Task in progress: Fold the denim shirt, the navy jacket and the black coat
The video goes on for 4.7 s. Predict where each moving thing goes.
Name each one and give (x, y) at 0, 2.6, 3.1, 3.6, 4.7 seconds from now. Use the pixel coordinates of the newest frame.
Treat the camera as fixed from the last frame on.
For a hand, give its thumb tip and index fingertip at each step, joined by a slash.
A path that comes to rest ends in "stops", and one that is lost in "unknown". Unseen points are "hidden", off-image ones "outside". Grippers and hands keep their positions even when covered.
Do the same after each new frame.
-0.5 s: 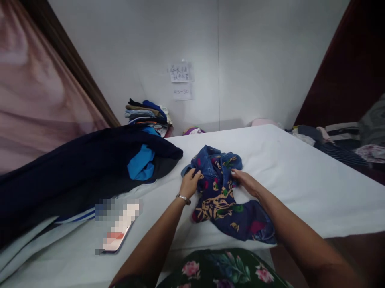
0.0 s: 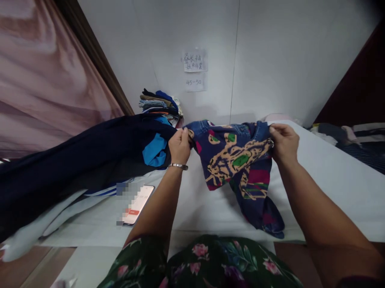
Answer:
patterned blue denim shirt: (235, 160) (240, 94) (239, 138) (239, 163) (233, 170)
left hand: (189, 131)/(191, 142) (173, 23)/(160, 23) unknown

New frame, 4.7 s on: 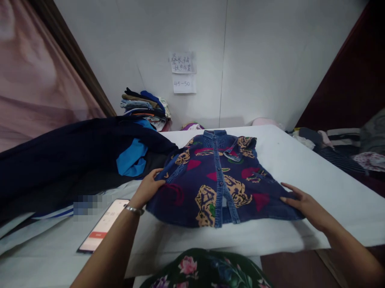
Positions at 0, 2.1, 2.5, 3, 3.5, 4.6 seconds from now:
patterned blue denim shirt: (218, 180) (219, 187) (217, 186) (220, 186) stops
left hand: (166, 182)/(167, 171) (192, 188)/(189, 178) (207, 203)/(208, 189) (185, 172)/(184, 166) (163, 175)/(160, 175) (179, 139)/(178, 140)

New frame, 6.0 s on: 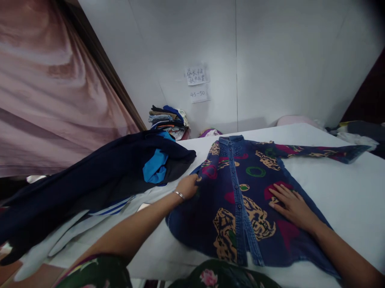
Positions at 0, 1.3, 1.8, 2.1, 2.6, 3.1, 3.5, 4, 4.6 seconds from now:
patterned blue denim shirt: (239, 196) (237, 194) (238, 191) (235, 188) (236, 191) (239, 194) (234, 197) (231, 193) (237, 191)
left hand: (194, 183)/(195, 179) (203, 178)/(201, 171) (211, 183)/(207, 174) (211, 184)/(208, 175) (211, 184)/(208, 175) (212, 183)/(208, 175) (232, 181)/(230, 171) (254, 174)/(252, 174) (231, 125)/(236, 126)
right hand: (270, 204)/(268, 190) (294, 194)/(291, 188) (314, 153)/(314, 154) (313, 141)/(310, 144) (337, 142)/(331, 142) (314, 124)/(313, 121) (263, 163)/(258, 152) (261, 201)/(253, 184) (320, 218)/(318, 198)

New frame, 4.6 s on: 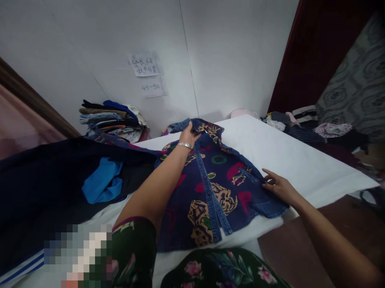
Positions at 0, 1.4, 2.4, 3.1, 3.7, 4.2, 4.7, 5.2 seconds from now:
patterned blue denim shirt: (206, 182) (187, 184) (186, 190) (201, 185) (194, 184) (194, 190) (194, 195) (195, 186)
left hand: (191, 121)/(196, 122) (232, 204)/(228, 196) unknown
right hand: (263, 183)/(261, 169) (245, 200)/(239, 188) (237, 222)/(227, 201) (209, 149)/(206, 144) (200, 146)/(200, 141) (204, 163)/(203, 155) unknown

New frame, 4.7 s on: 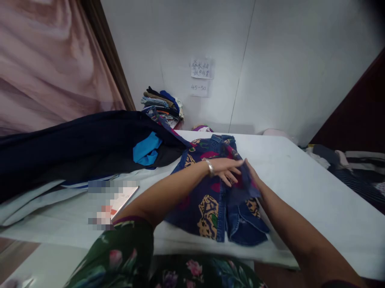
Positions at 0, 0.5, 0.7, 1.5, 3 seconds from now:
left hand: (240, 163)/(240, 168) (230, 184)/(227, 181) (231, 186)/(226, 178) (244, 197)/(235, 182) (233, 212)/(232, 194)

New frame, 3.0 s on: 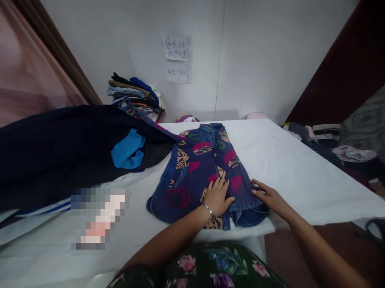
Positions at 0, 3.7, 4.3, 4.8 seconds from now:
patterned blue denim shirt: (206, 174) (223, 163) (230, 167) (236, 171)
left hand: (234, 199)/(230, 182) (170, 171)/(173, 172) (149, 180)/(152, 178) (168, 191)/(165, 181)
right hand: (251, 189)/(249, 180) (277, 180)/(283, 177) unknown

